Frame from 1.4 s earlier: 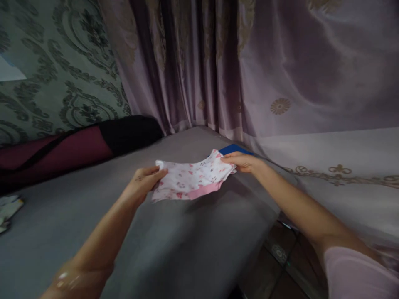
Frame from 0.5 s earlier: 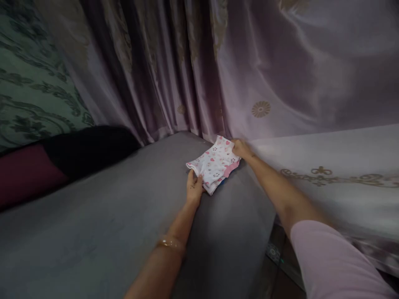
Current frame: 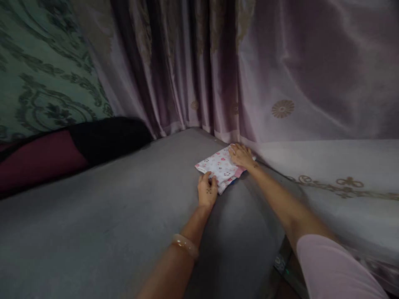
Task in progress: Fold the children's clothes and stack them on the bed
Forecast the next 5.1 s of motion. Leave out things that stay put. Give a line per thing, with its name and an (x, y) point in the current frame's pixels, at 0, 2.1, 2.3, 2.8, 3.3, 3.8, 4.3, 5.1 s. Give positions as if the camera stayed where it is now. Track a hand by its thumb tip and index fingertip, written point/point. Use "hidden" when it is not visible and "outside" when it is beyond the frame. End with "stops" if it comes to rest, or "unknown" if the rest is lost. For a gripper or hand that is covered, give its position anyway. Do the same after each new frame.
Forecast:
folded white garment with pink print and trim: (222, 166) (227, 174) stops
white baby shirt with hippo print: hidden hidden hidden hidden hidden outside (64, 292) (115, 256)

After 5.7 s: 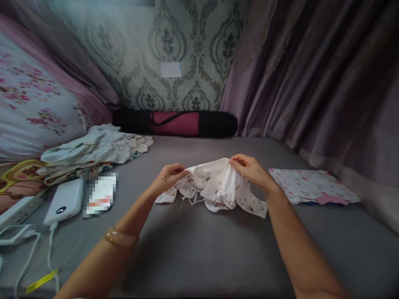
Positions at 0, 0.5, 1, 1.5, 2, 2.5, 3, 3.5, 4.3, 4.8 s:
white baby shirt with hippo print: (211, 184) (208, 184) (213, 186) (207, 207) (219, 190) (216, 189) (212, 209) (202, 233) (204, 190) (204, 183)
left hand: (190, 172)/(189, 175) (175, 143)/(175, 143) (175, 147)/(172, 149) (185, 147)/(182, 149) (179, 131)/(180, 140) (186, 147)/(183, 149) (154, 160)/(154, 151) (180, 180)/(176, 184) (188, 160)/(186, 164) (193, 158)/(190, 159)
right hand: (230, 162)/(228, 164) (264, 145)/(255, 148) (264, 149)/(256, 153) (256, 152)/(252, 155) (283, 142)/(265, 142) (257, 148)/(252, 151) (284, 167)/(269, 154) (229, 183)/(226, 185) (220, 166)/(222, 167) (218, 159)/(217, 159)

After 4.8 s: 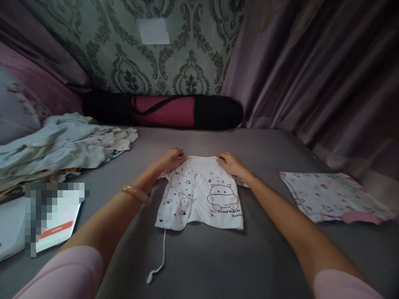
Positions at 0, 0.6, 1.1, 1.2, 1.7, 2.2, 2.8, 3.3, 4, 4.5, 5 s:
left hand: (186, 159)/(183, 159) (188, 157)/(186, 153) (228, 170)/(229, 168) (229, 170)/(229, 167) (230, 176)/(228, 165) (230, 177)/(229, 165) (231, 177)/(229, 165) (148, 171)/(150, 166) (156, 183)/(152, 178) (144, 171)/(147, 162) (139, 166)/(133, 167)
right hand: (218, 159)/(217, 159) (238, 159)/(235, 158) (257, 190)/(260, 187) (257, 190)/(259, 187) (274, 189)/(266, 187) (232, 176)/(233, 166) (271, 190)/(272, 180) (260, 177)/(258, 170) (176, 162)/(174, 161) (174, 162)/(173, 161) (172, 163)/(172, 160)

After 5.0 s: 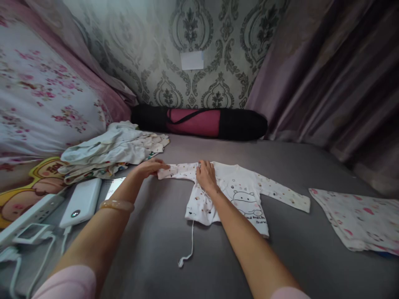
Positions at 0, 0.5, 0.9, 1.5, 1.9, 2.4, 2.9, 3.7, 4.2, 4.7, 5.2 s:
white baby shirt with hippo print: (226, 194) (226, 194) (225, 192) (226, 193) (227, 194) (233, 199) (231, 197) (223, 193) stops
left hand: (172, 166)/(167, 167) (166, 164)/(166, 165) (163, 162)/(159, 165) (216, 215)/(208, 208) (207, 210)/(206, 211) (216, 198)/(217, 200) (235, 238)/(238, 231) (197, 207)/(193, 212) (191, 208)/(192, 203) (191, 212)/(195, 205) (194, 205)/(191, 208)
right hand: (198, 167)/(198, 164) (193, 168)/(196, 163) (194, 167)/(196, 164) (218, 208)/(220, 204) (227, 211)/(224, 211) (233, 192)/(228, 189) (225, 200)/(219, 201) (218, 178)/(220, 177) (222, 175)/(220, 171) (223, 173)/(221, 171) (202, 177)/(205, 168)

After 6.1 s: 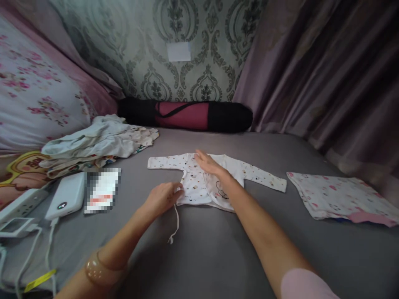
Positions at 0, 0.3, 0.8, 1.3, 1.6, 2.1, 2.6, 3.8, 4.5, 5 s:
left hand: (181, 191)/(183, 187) (197, 175)/(202, 176) (208, 165)/(211, 166) (214, 164)/(215, 163) (213, 164)/(214, 162) (217, 173)/(217, 168) (214, 197)/(214, 182) (217, 184)/(214, 170) (251, 219)/(246, 215) (203, 184)/(205, 185)
right hand: (196, 156)/(197, 150) (219, 160)/(215, 163) (208, 195)/(207, 192) (213, 197)/(206, 193) (204, 202)/(199, 198) (244, 193)/(245, 204) (241, 208)/(247, 219) (219, 186)/(223, 174) (281, 184)/(283, 185) (256, 171)/(253, 165)

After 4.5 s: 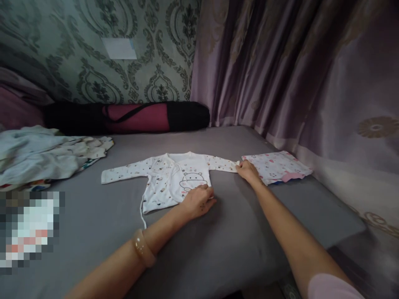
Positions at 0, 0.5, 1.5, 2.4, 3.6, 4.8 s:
left hand: (216, 202)/(212, 200) (167, 184)/(170, 184) (103, 165)/(101, 164) (129, 192)/(126, 198) (153, 185)/(152, 179) (146, 198)/(149, 196)
right hand: (237, 166)/(239, 167) (216, 160)/(213, 155) (152, 168)/(156, 159) (156, 158)/(152, 154) unknown

